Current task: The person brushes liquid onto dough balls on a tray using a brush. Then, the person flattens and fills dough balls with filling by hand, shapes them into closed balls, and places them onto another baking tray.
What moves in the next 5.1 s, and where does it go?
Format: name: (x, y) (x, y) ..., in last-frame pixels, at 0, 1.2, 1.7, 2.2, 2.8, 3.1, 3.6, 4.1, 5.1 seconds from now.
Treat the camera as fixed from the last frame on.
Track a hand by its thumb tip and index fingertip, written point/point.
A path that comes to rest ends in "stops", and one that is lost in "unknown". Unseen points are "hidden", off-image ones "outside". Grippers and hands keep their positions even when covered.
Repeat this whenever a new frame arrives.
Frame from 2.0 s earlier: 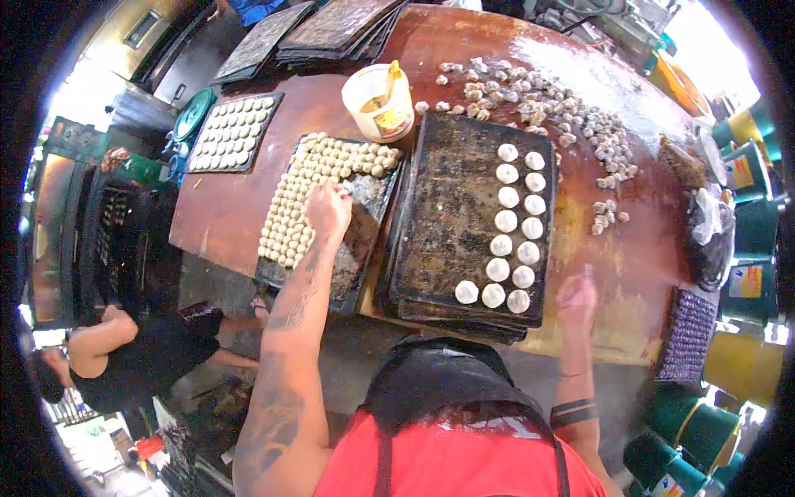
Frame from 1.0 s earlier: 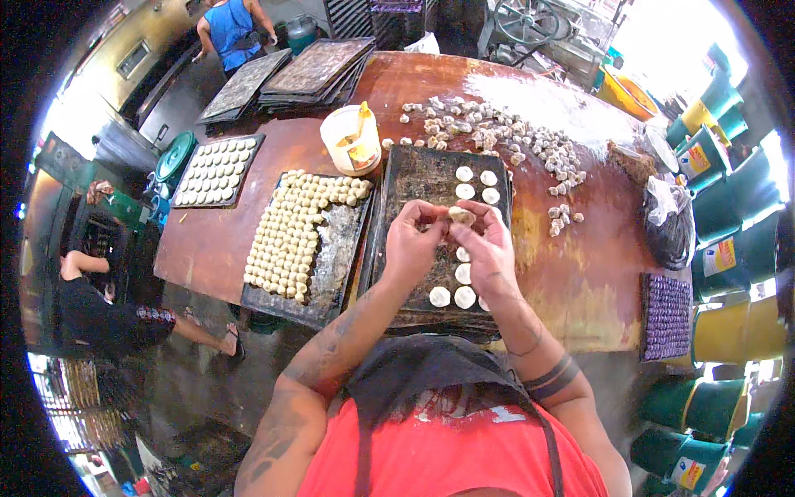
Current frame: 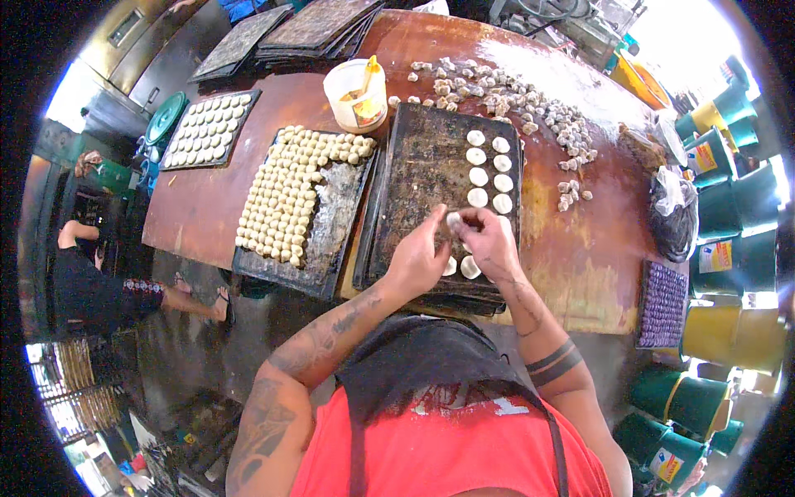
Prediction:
floured dough piece: (455, 221) (447, 240) stops
floured dough piece: hidden (541, 218) (450, 194) (467, 172) (473, 200) (450, 215) stops
floured dough piece: hidden hidden hidden hidden hidden hidden (559, 214) (499, 197) (465, 183)
yellowish filling ball: hidden (364, 178) (447, 192) hidden hidden hidden hidden hidden hidden
left hand: (445, 238)/(438, 210) (366, 180)/(367, 174) (439, 196)/(441, 186) (457, 183)/(454, 168) (461, 193)/(465, 188) (442, 223)/(435, 189) (359, 205)/(361, 203) (408, 201)/(406, 188) (466, 191)/(463, 178)
right hand: (457, 224)/(459, 215) (540, 224)/(535, 230) (446, 206)/(450, 186) (469, 177)/(473, 165) (447, 218)/(459, 189) (454, 216)/(455, 207) (501, 208)/(504, 196) (504, 211)/(509, 195) (472, 197)/(472, 182)

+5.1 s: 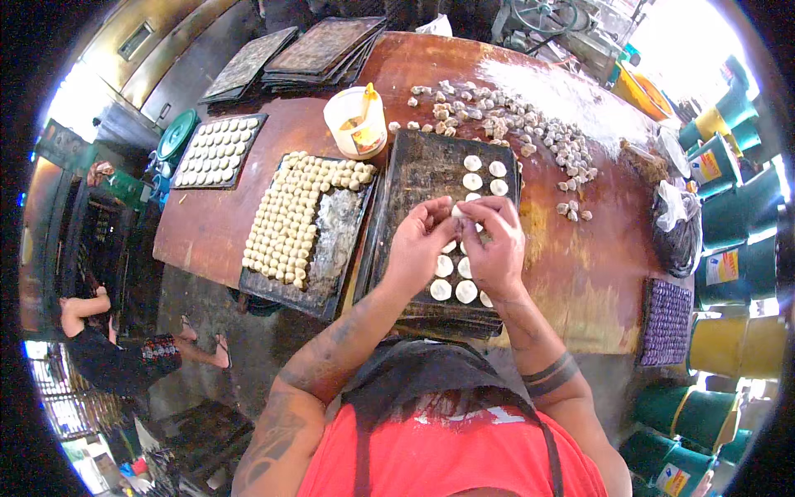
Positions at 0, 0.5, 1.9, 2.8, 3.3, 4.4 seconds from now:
floured dough piece: (457, 212) (475, 243) (446, 218) stops
floured dough piece: hidden hidden (568, 240) (471, 211) (445, 212) (450, 196)
yellowish filling ball: hidden hidden (319, 220) (472, 207) hidden hidden
left hand: (458, 220)/(456, 207) (466, 246)/(473, 239) (329, 221)/(327, 218) (458, 214)/(457, 206) (446, 213)/(444, 205) (395, 264)/(391, 249)
right hand: (463, 226)/(463, 211) (454, 249)/(463, 238) (576, 236)/(571, 242) (462, 219)/(462, 212) (455, 226)/(454, 204) (443, 218)/(452, 194)

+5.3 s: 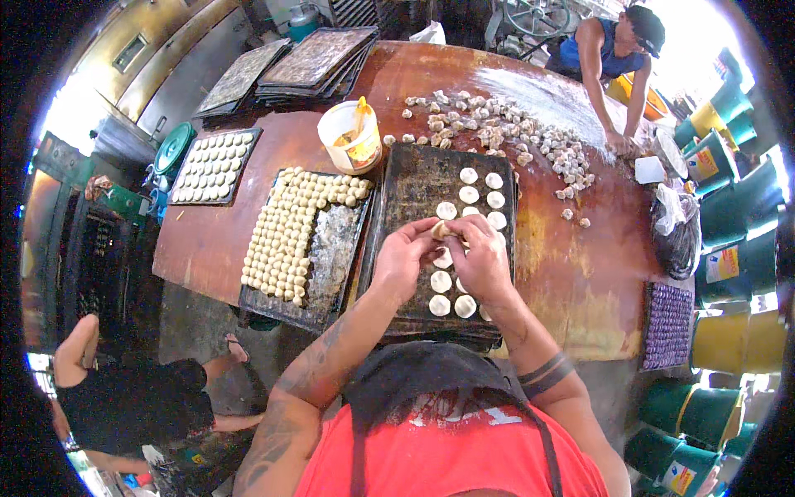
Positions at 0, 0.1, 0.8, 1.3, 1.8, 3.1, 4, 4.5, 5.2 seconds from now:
floured dough piece: (442, 231) (441, 233) (455, 220) (476, 232) (447, 189) stops
floured dough piece: hidden hidden hidden hidden hidden (441, 235) (442, 226) (440, 215) (447, 172)
left hand: (435, 234)/(432, 221) (438, 235)/(438, 223) (450, 230)/(447, 219) (460, 239)/(469, 237) (436, 239)/(424, 208) (447, 240)/(448, 229) (448, 229)/(444, 219) (434, 222)/(431, 209) (337, 223)/(337, 217)
right hand: (446, 241)/(445, 233) (447, 241)/(447, 230) (466, 227)/(465, 215) (448, 258)/(448, 233) (452, 192)/(452, 184) (450, 243)/(445, 230) (445, 243)/(449, 224) (438, 224)/(447, 208) (500, 164)/(503, 156)

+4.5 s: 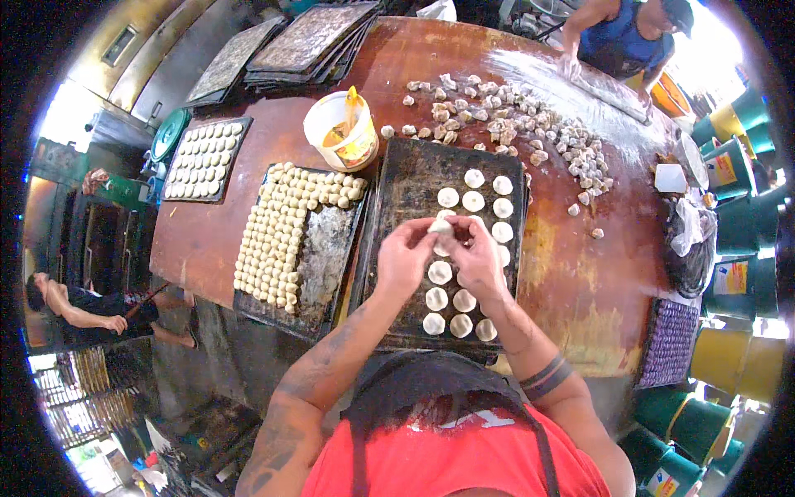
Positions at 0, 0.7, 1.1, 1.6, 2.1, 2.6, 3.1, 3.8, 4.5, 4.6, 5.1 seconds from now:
floured dough piece: (441, 229) (452, 175) stops
floured dough piece: hidden hidden (554, 235) (422, 256) (433, 255) (430, 296) (411, 316) stops
floured dough piece: hidden hidden hidden (596, 242) (596, 242) (596, 242) (596, 242) (533, 253) (445, 268) (445, 271) (454, 248)
yellowish filling ball: hidden hidden (314, 197) (421, 248) hidden hidden hidden hidden hidden hidden hidden
yellowish filling ball: hidden hidden hidden hidden hidden hidden hidden (289, 262) (440, 262) (442, 260) (455, 247)
left hand: (435, 234)/(432, 218) (332, 224)/(331, 217) (323, 204)/(318, 201) (423, 254)/(427, 240) (426, 258)/(423, 239) (435, 286)/(440, 265) (398, 304)/(392, 262) (303, 272)/(300, 267) (440, 270)/(438, 255) (445, 271)/(446, 255) (442, 250)/(444, 241)
right hand: (439, 237)/(450, 216) (514, 165)/(518, 155) (555, 236)/(558, 229) (431, 262)/(429, 247) (440, 252)/(443, 234) (412, 292)/(413, 271) (421, 304)/(421, 290) (574, 221)/(581, 207) (450, 281)/(453, 270) (452, 278)/(453, 264) (454, 252)/(456, 242)

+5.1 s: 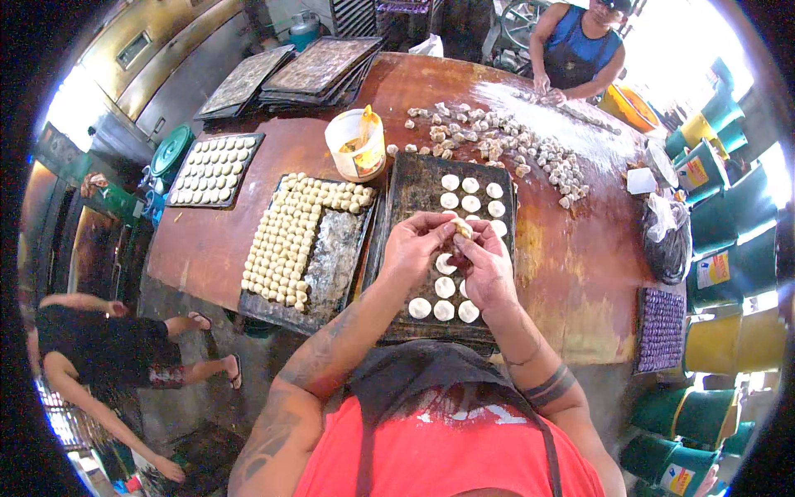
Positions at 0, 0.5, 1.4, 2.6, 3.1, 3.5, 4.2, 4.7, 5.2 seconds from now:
floured dough piece: (462, 230) (437, 236) (395, 309) stops
floured dough piece: hidden hidden hidden hidden hidden (578, 266) (463, 254) (461, 253) (447, 229)
yellowish filling ball: hidden hidden hidden hidden hidden (300, 281) (433, 255) (460, 250) hidden
left hand: (452, 232)/(453, 225) (432, 233)/(440, 231) (386, 306)/(371, 273) (362, 337)/(353, 327) (303, 280)/(298, 278) (305, 285)/(300, 280) (430, 258)/(427, 244) (455, 253)/(456, 239) (445, 237)/(446, 222)
right hand: (463, 232)/(463, 225) (437, 261)/(436, 221) (398, 304)/(399, 292) (472, 160)/(469, 153) (553, 256)/(554, 249) (572, 268)/(579, 263) (464, 262)/(467, 249) (459, 266)/(461, 247) (457, 247)/(455, 227)

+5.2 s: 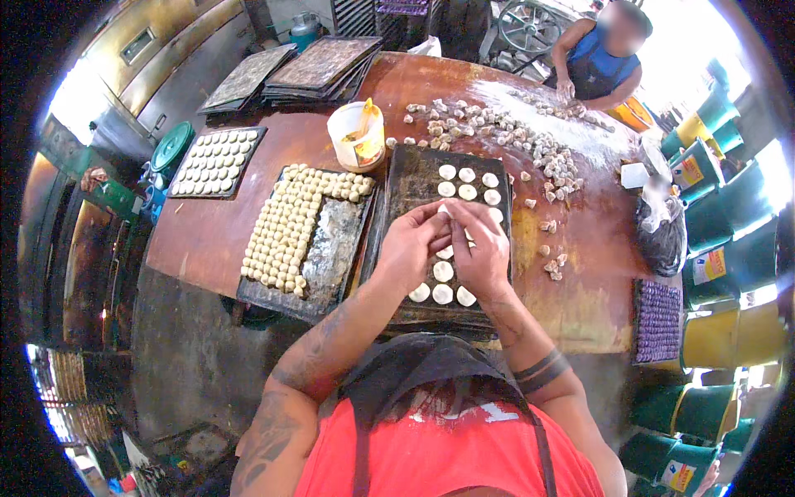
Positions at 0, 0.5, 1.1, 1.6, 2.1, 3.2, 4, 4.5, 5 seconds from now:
floured dough piece: (445, 211) (453, 235) (416, 265) stops
floured dough piece: hidden hidden (537, 246) (545, 252) (445, 235) (443, 242) (397, 274) (397, 272) hidden
floured dough piece: hidden hidden hidden hidden hidden hidden hidden (561, 276) (468, 230)
yellowish filling ball: hidden hidden hidden (293, 273) (441, 238) hidden hidden hidden hidden
yellowish filling ball: hidden hidden hidden hidden hidden hidden hidden (301, 265) (428, 231)
left hand: (443, 216)/(444, 203) (439, 236)/(448, 228) (371, 276)/(362, 258) (307, 277)/(302, 274) (441, 240)/(438, 231) (444, 234)/(450, 226) (315, 287)/(310, 278) (313, 280)/(313, 271) (429, 232)/(425, 222)
right hand: (454, 224)/(452, 205) (428, 243)/(437, 223) (418, 288)/(420, 258) (544, 256)/(547, 244) (445, 243)/(443, 231) (427, 245)/(431, 223) (389, 303)/(390, 269) (557, 273)/(559, 266) (477, 236)/(478, 225)

